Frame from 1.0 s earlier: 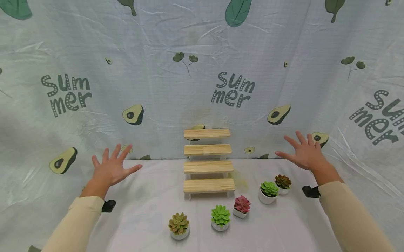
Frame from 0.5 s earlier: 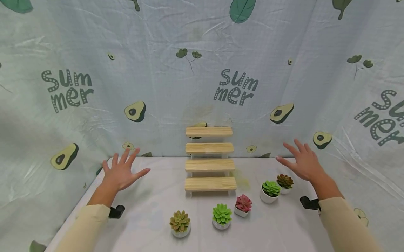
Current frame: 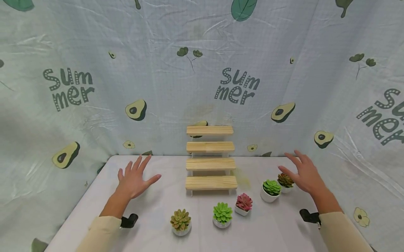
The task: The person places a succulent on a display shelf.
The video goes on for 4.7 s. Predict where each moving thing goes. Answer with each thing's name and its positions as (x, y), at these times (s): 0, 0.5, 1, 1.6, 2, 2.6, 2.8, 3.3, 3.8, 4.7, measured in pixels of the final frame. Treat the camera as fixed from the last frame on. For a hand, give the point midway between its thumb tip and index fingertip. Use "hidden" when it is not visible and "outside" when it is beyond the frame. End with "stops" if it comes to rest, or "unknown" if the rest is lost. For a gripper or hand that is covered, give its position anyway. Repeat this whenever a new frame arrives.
left hand: (152, 166) (163, 172) (174, 176) (183, 180) stops
right hand: (281, 162) (284, 172) (284, 177) (285, 177) (285, 177) (283, 182) (284, 184) (284, 184) (284, 184) (285, 181)

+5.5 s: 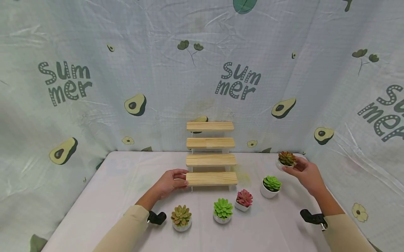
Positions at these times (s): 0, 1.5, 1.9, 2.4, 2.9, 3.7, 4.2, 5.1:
orange-brown succulent in round white pot: (287, 161) (257, 127) (241, 123) (225, 120) (211, 119) (200, 119) (195, 119) (196, 119)
right hand: (282, 162) (254, 132) (237, 127) (222, 123) (210, 120) (197, 120) stops

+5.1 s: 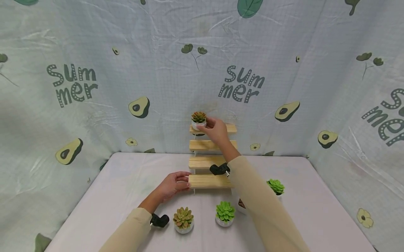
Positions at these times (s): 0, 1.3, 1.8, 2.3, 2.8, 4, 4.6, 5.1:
green succulent in tall round white pot: (275, 190) (275, 190) (275, 190) (275, 190) (275, 189) (271, 183) (265, 169) (261, 158)
right hand: (198, 122) (253, 155) (269, 173) (272, 181) (270, 185) (266, 179) (261, 166) (257, 155)

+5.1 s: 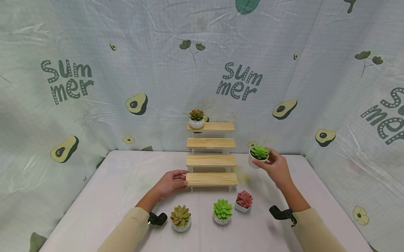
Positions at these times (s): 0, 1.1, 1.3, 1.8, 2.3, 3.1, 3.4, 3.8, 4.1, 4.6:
green succulent in tall round white pot: (259, 156) (249, 133) (245, 130) (239, 125) (233, 118) (228, 118) stops
right hand: (255, 153) (244, 131) (240, 129) (235, 123) (229, 116) (225, 115) (224, 116) (228, 118) (234, 126) (239, 149)

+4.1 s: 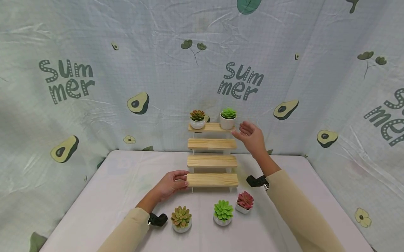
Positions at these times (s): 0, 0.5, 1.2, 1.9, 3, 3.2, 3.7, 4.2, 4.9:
pink succulent in square white pot: (244, 202) (244, 202) (244, 202) (244, 202) (245, 203) (245, 202) (243, 199) (241, 193) (231, 176)
right hand: (235, 127) (240, 151) (240, 182) (242, 200) (241, 203) (241, 202) (239, 199) (238, 193) (229, 176)

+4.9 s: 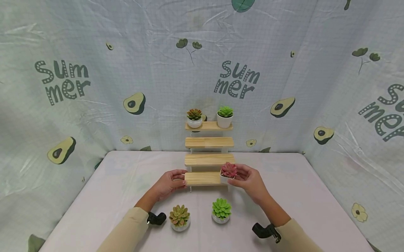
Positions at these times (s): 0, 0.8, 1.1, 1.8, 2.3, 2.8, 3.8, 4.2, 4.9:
pink succulent in square white pot: (229, 173) (214, 154) (211, 150) (202, 138) (197, 136) stops
right hand: (227, 173) (213, 153) (209, 149) (200, 138) (196, 135) (194, 136) (198, 137) (204, 146) (217, 177)

